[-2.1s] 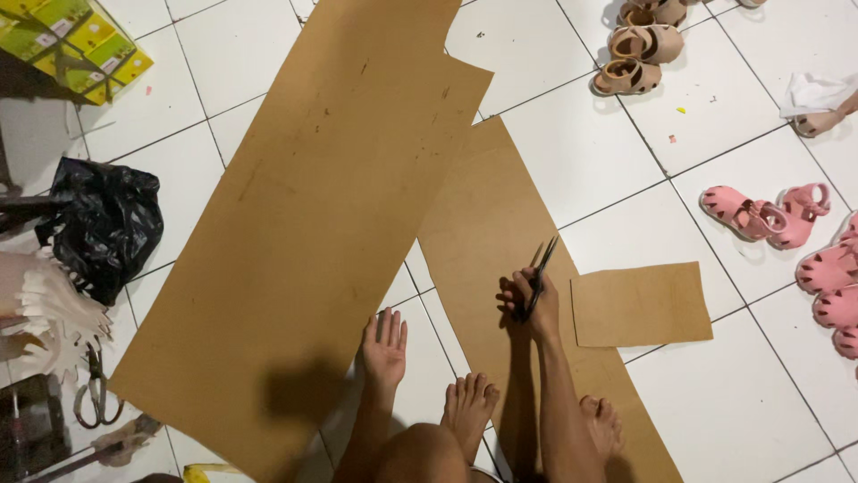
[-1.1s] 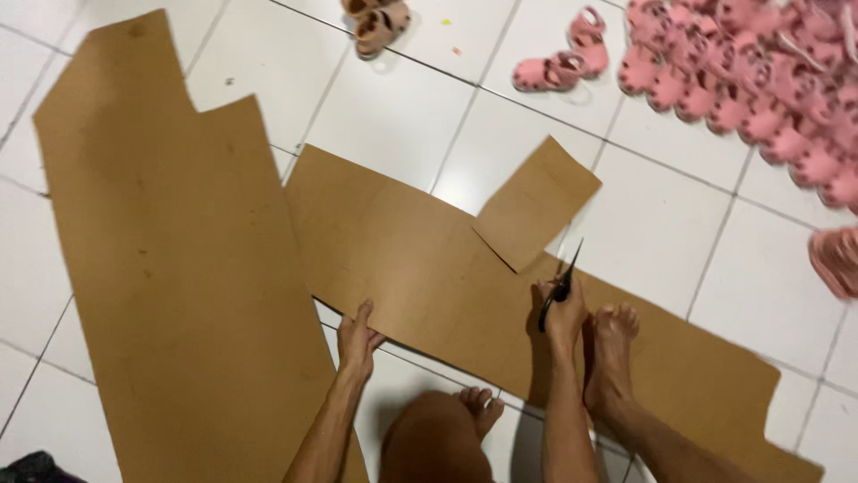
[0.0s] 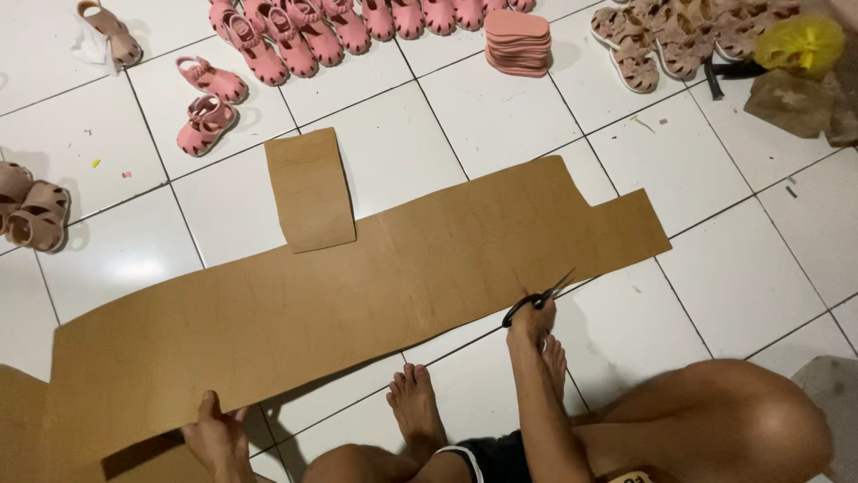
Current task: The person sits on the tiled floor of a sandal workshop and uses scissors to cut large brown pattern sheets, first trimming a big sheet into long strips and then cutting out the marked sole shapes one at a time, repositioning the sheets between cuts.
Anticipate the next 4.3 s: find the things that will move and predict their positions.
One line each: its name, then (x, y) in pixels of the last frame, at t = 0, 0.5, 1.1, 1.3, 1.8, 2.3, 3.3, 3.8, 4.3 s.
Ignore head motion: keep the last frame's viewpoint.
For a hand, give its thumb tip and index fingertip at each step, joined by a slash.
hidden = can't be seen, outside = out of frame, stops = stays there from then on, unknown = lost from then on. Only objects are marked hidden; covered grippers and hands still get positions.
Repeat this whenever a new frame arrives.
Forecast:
black scissors: (539, 299) (563, 306) (632, 291) (627, 325) (566, 367) (483, 371) (433, 320) (463, 246) (508, 280)
long brown sheet with traced sole outlines: (369, 295) (364, 293) (394, 270) (374, 288) (321, 279) (313, 160) (220, 176) (249, 153) (330, 157)
left hand: (210, 395)/(193, 389) (225, 390)/(220, 387) (259, 362)/(260, 358) (245, 368)/(244, 367) (291, 375)/(277, 374) (146, 126)/(98, 104) (239, 204)/(256, 208) (371, 305)/(374, 313) (407, 298)/(401, 287)
right hand: (524, 279)/(536, 287) (551, 282)/(561, 291) (623, 272)/(638, 278) (629, 305)/(629, 310) (549, 354)/(560, 354) (469, 377)/(482, 357) (424, 324)/(432, 306) (466, 256)/(464, 227) (499, 290)/(509, 274)

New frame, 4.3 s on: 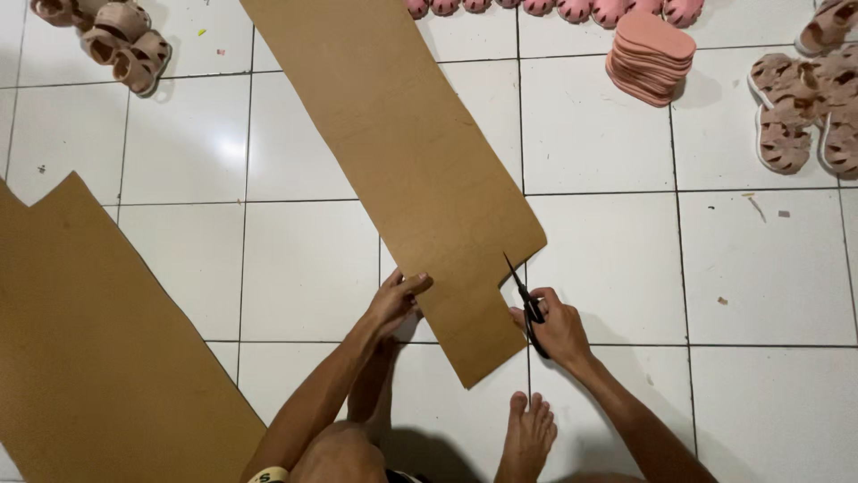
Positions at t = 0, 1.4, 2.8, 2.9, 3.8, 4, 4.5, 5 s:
black scissors: (528, 305) (543, 348) (537, 395) (535, 395) (509, 378) (501, 370) (500, 371) (499, 363)
long brown sheet with traced sole outlines: (369, 101) (352, 198) (383, 228) (384, 225) (375, 224) stops
left hand: (422, 275)/(423, 261) (431, 383)/(434, 369) (441, 384)/(442, 363) (440, 386)/(441, 364) (423, 379)/(424, 360) (422, 380)/(425, 362) (417, 364)/(420, 350) (422, 364)/(424, 348)
right hand: (513, 310)/(533, 299) (533, 340)/(533, 351) (522, 398)/(517, 388) (523, 397)/(518, 390) (501, 385)/(495, 390) (495, 375)/(487, 373) (489, 374)/(485, 372) (484, 368)/(483, 363)

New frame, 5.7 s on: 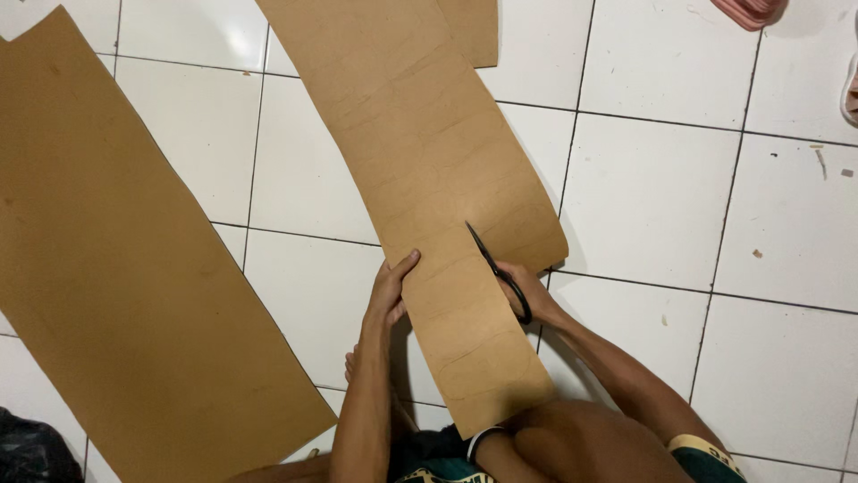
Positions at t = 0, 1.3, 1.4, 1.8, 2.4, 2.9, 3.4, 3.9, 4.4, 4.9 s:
black scissors: (499, 272) (482, 248) (480, 247) (479, 249) (471, 241) (461, 230) (455, 226) (455, 218) (455, 222) (460, 224)
long brown sheet with traced sole outlines: (395, 107) (394, 101) (392, 99) (398, 118) (397, 125) (392, 111) (390, 121) (396, 122) (402, 131) (412, 138)
left hand: (418, 257)/(422, 248) (412, 246)/(409, 231) (412, 248)/(409, 231) (409, 251)/(406, 236) (405, 255)/(403, 242) (392, 235)/(392, 219) (390, 242)/(393, 232) (373, 209)/(374, 199) (388, 229)/(385, 213) (373, 203)/(383, 202)
right hand: (488, 272)/(484, 273) (471, 253)/(467, 250) (470, 251)/(466, 250) (469, 248)/(472, 269) (458, 241)/(469, 263) (450, 230)/(448, 238) (443, 227)/(444, 236) (443, 213)/(450, 236) (445, 221)/(443, 228) (454, 223)/(456, 240)

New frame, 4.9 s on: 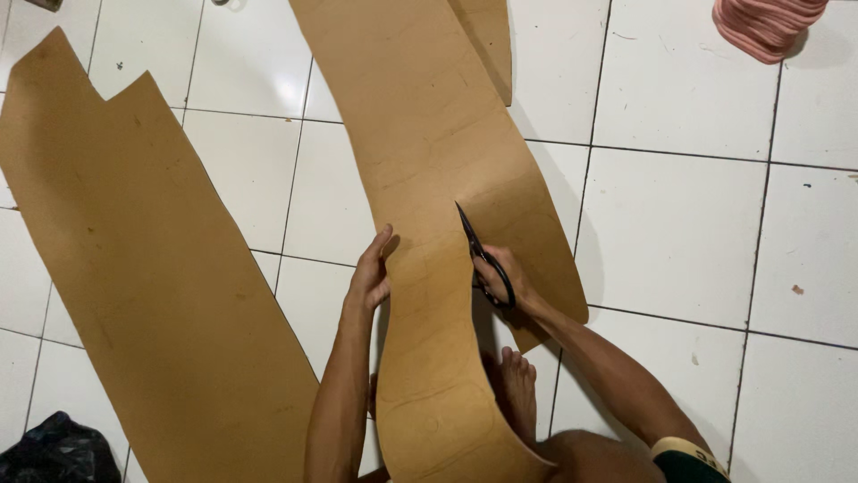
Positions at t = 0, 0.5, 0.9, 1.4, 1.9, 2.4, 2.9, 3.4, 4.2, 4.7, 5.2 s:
black scissors: (481, 255) (497, 249) (495, 259) (506, 246) (506, 249) (505, 244) (496, 256) (504, 250) (497, 262) (500, 258) (494, 254)
long brown sheet with traced sole outlines: (436, 174) (448, 174) (450, 185) (457, 178) (455, 182) (454, 179) (446, 192) (456, 201) (449, 217) (455, 223) (446, 234)
left hand: (398, 234)/(408, 233) (419, 244)/(417, 226) (411, 237)/(418, 225) (423, 236)/(422, 217) (411, 211)/(411, 199) (412, 221)/(408, 199) (394, 213)/(407, 200) (406, 216)/(404, 196) (398, 223)/(398, 201) (406, 233)/(403, 208) (390, 215)/(394, 197)
right hand: (475, 255)/(478, 271) (485, 247)/(483, 258) (485, 258)/(491, 271) (492, 245)/(484, 244) (490, 248)/(488, 257) (489, 243)/(485, 243) (483, 255)/(481, 252) (489, 250)/(484, 243) (482, 261)/(480, 260) (482, 259)/(475, 248) (475, 255)/(472, 251)

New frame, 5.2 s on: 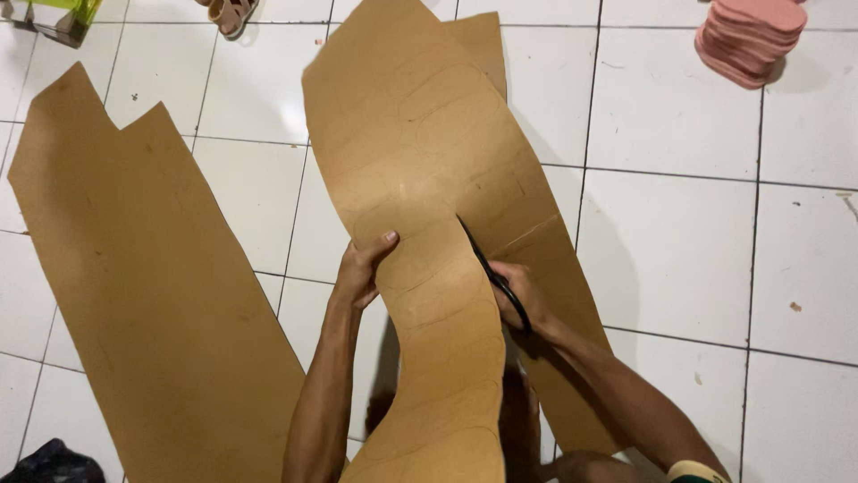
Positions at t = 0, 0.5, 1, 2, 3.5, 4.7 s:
black scissors: (493, 275) (500, 269) (505, 252) (499, 240) (481, 201) (480, 147)
long brown sheet with traced sole outlines: (446, 255) (459, 257) (460, 249) (458, 255) (419, 162) (377, 145)
left hand: (392, 237)/(396, 219) (396, 235)/(397, 216) (402, 219)/(398, 193) (396, 206)/(394, 185) (331, 117)/(338, 92) (239, 30)/outside
right hand: (475, 276)/(472, 272) (480, 274)/(476, 257) (485, 254)/(480, 243) (479, 245)/(475, 231) (472, 196)/(476, 184) (457, 150)/(459, 149)

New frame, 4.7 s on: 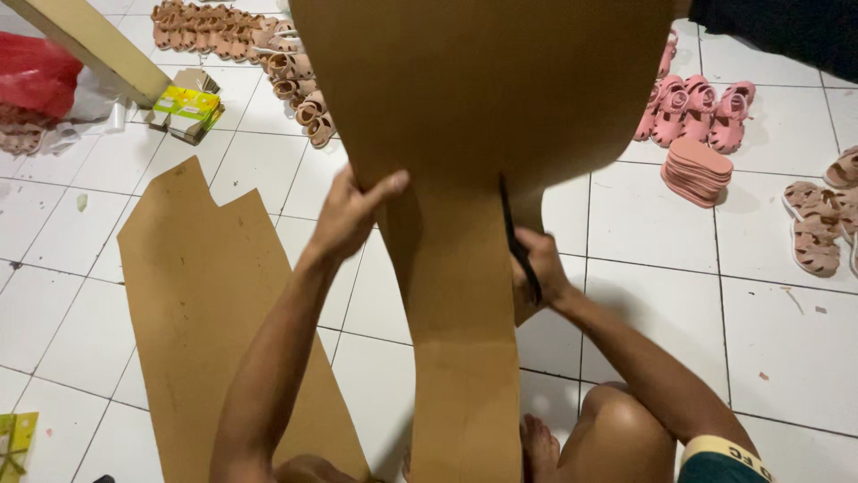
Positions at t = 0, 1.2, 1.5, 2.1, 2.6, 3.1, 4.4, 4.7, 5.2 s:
black scissors: (516, 244) (508, 326) (501, 320) (503, 314) (501, 314) (498, 314) (493, 284) (492, 274) (485, 251)
long brown sheet with traced sole outlines: (463, 241) (455, 308) (443, 299) (443, 307) (438, 292) (437, 292) (433, 270) (434, 274) (423, 247)
left hand: (399, 179)/(404, 160) (396, 287)/(402, 277) (394, 285)/(398, 274) (393, 294)/(401, 279) (382, 273)/(379, 267) (385, 278)/(386, 270) (389, 259)/(382, 266) (389, 261)/(381, 266) (371, 209)/(369, 185)
right hand: (501, 246)/(501, 244) (489, 326)/(486, 326) (485, 321)/(497, 343) (482, 319)/(497, 337) (477, 314)/(492, 332) (477, 314)/(491, 334) (472, 282)/(489, 306) (468, 274)/(484, 298) (468, 249)/(481, 271)

